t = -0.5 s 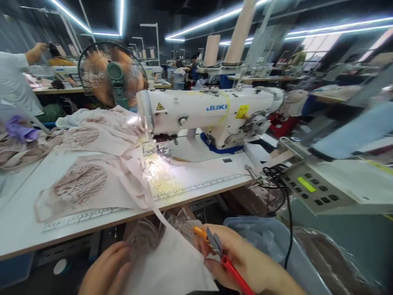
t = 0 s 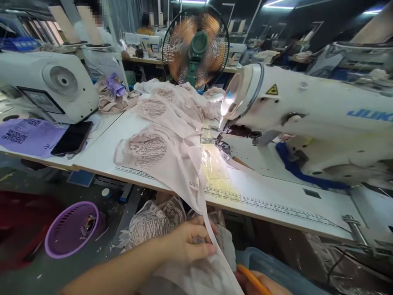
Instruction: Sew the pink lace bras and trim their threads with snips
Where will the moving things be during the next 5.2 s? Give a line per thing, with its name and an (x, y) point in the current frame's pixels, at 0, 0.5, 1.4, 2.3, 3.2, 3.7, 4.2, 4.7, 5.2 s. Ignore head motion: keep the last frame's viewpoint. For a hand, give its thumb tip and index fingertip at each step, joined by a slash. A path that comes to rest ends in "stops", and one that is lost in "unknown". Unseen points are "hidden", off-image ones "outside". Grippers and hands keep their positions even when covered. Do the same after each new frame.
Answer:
red and orange scissors: (273, 280) (254, 265) (246, 261) (234, 253) (260, 290) (268, 294) outside outside (257, 278)
pink lace bra: (193, 270) (184, 286) (196, 262) (196, 262) (206, 266) (209, 266) (212, 268) (214, 280) (220, 283)
left hand: (221, 250)/(213, 253) (210, 265)/(188, 270) (207, 256)/(212, 264) (218, 263)/(226, 274) (214, 247)/(207, 244) (213, 244)/(207, 231) (201, 243)/(197, 240) (234, 277)/(229, 284) (236, 279)/(226, 290)

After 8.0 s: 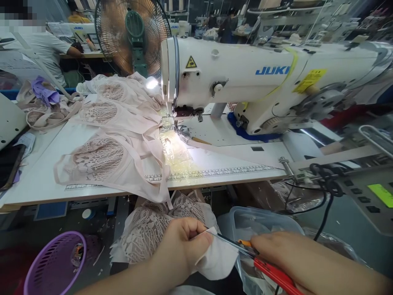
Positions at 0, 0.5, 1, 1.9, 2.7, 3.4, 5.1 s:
red and orange scissors: hidden hidden (256, 252) (252, 254) (277, 244) (242, 251) hidden
left hand: (223, 236)/(208, 245) (224, 234)/(208, 245) (226, 246)/(208, 241) (219, 243)/(215, 245) (224, 243)/(214, 245) (211, 246)/(208, 251) (196, 229)/(196, 228)

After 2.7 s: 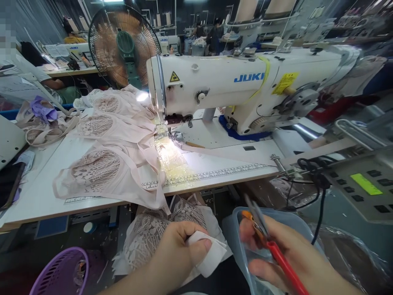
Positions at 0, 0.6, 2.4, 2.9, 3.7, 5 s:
red and orange scissors: (267, 240) (236, 251) hidden (255, 237) (240, 260) hidden
pink lace bra: (196, 252) (195, 258) (200, 258) (201, 249) (202, 263) (194, 232)
left hand: (218, 244)/(210, 247) (208, 248)/(205, 254) (192, 233)/(192, 232) (191, 230)/(180, 229) (212, 250)/(211, 264) (154, 253)/(167, 227)
right hand: (236, 256)/(239, 238) (217, 244)/(219, 245) unknown

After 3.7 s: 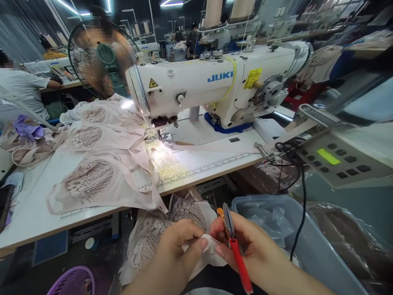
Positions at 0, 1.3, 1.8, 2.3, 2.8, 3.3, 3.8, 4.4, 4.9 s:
red and orange scissors: (232, 242) hidden hidden hidden (187, 177) hidden hidden (199, 221) (203, 237)
pink lace bra: (200, 252) (200, 224) (184, 227) (168, 229) stops
pink lace bra: (103, 182) (103, 182) (103, 182) (113, 183) (113, 191) (139, 230) (171, 279) (168, 290) (173, 260)
left hand: (206, 238)/(208, 252) (157, 254)/(166, 227) unknown

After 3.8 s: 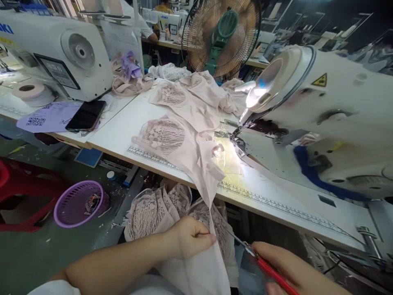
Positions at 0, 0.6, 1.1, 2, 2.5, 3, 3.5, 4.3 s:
red and orange scissors: hidden (249, 245) (260, 269) (259, 273) (270, 276) (281, 278) (298, 294) hidden
pink lace bra: (196, 266) (188, 271) (209, 256) (217, 266) (225, 261) (222, 259) (224, 256) (228, 269)
left hand: (219, 240)/(193, 242) (209, 243)/(188, 242) (224, 246)/(212, 253) (237, 270)/(226, 268) (247, 259)/(224, 247) (229, 243)/(225, 252) (225, 240)/(223, 247) (243, 264)/(227, 272)

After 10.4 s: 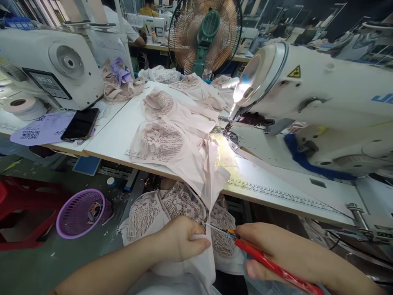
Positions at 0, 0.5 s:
red and orange scissors: (249, 246) (252, 232)
pink lace bra: (190, 266) (200, 257)
left hand: (207, 245)/(193, 247) (214, 250)/(216, 245)
right hand: (242, 269)/(256, 258) (243, 245)/(238, 245)

